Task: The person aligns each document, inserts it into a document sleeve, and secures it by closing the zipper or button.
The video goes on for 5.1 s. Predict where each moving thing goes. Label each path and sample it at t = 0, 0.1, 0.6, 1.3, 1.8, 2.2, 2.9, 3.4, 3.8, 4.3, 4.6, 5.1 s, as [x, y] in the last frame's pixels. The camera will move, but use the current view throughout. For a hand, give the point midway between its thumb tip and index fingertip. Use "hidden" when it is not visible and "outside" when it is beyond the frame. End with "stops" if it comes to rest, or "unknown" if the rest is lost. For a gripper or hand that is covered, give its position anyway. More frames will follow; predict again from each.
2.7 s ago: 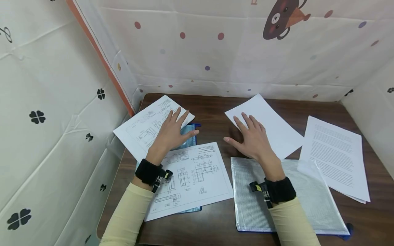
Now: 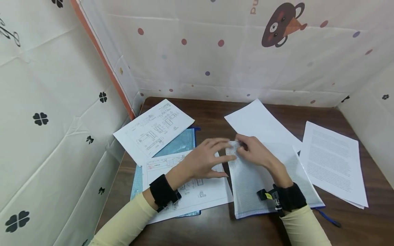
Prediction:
translucent white mesh document sleeve with blue zipper: [270, 178] [269, 177] [269, 176] [251, 161] [249, 142] [244, 133] [238, 130] [235, 130] [237, 126] [235, 123] [226, 122] [219, 126]
left hand: [234, 168] [236, 172] [239, 177] [230, 154] [204, 129] [189, 124] [183, 122] [184, 122] [185, 103] [238, 111] [259, 115] [261, 115]
right hand: [241, 148] [239, 148] [239, 148] [234, 136] [256, 142] [293, 122] [305, 115] [296, 123] [298, 124] [287, 121] [277, 120] [265, 122]

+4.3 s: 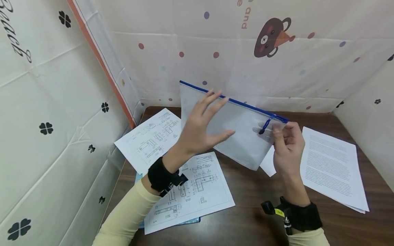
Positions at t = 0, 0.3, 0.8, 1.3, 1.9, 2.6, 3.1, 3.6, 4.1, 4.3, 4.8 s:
translucent white mesh document sleeve with blue zipper: [229, 128] [221, 127] [214, 131] [212, 134] [210, 135] [212, 135] stops
left hand: [231, 116] [251, 120] [254, 120] [246, 119] [247, 121] [244, 122] [243, 123] [240, 121] [236, 120] [235, 120] [229, 119]
right hand: [278, 125] [269, 124] [258, 127] [255, 128] [254, 131] [257, 133] [258, 132] [258, 133] [260, 134] stops

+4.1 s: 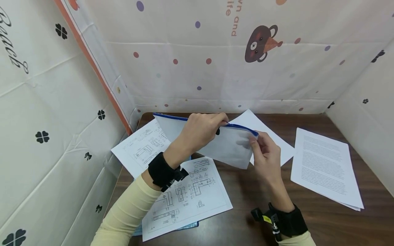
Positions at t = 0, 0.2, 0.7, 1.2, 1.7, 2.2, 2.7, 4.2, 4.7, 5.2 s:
translucent white mesh document sleeve with blue zipper: [206, 139] [205, 139] [207, 140] [208, 140] [210, 141] [212, 141] [215, 142] [220, 143] [223, 143] [225, 143]
left hand: [228, 123] [227, 123] [222, 122] [216, 120] [212, 120] [212, 120] [209, 120] [202, 118] [198, 118] [192, 117]
right hand: [252, 135] [252, 136] [253, 137] [254, 137] [258, 135] [259, 136] [262, 137] [269, 137] [273, 137] [276, 138]

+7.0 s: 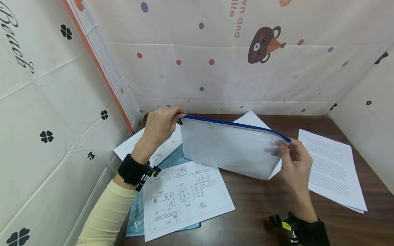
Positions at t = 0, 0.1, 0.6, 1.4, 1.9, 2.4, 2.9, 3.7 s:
translucent white mesh document sleeve with blue zipper: [231, 146] [233, 146] [238, 144] [237, 143] [237, 146] [229, 132] [230, 128] [218, 129]
left hand: [184, 115] [184, 114] [181, 115] [221, 122] [221, 143] [221, 138] [222, 143] [215, 135]
right hand: [284, 141] [287, 142] [293, 142] [289, 138] [290, 139] [297, 137] [253, 135] [245, 135]

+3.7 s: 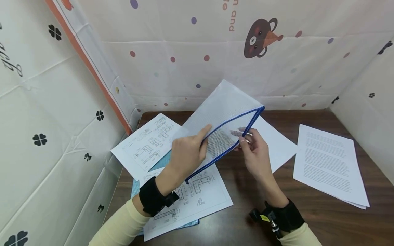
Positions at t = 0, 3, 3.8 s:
translucent white mesh document sleeve with blue zipper: [213, 128] [200, 164] [195, 162]
left hand: [210, 134] [218, 160] [208, 153]
right hand: [242, 133] [214, 168] [216, 172]

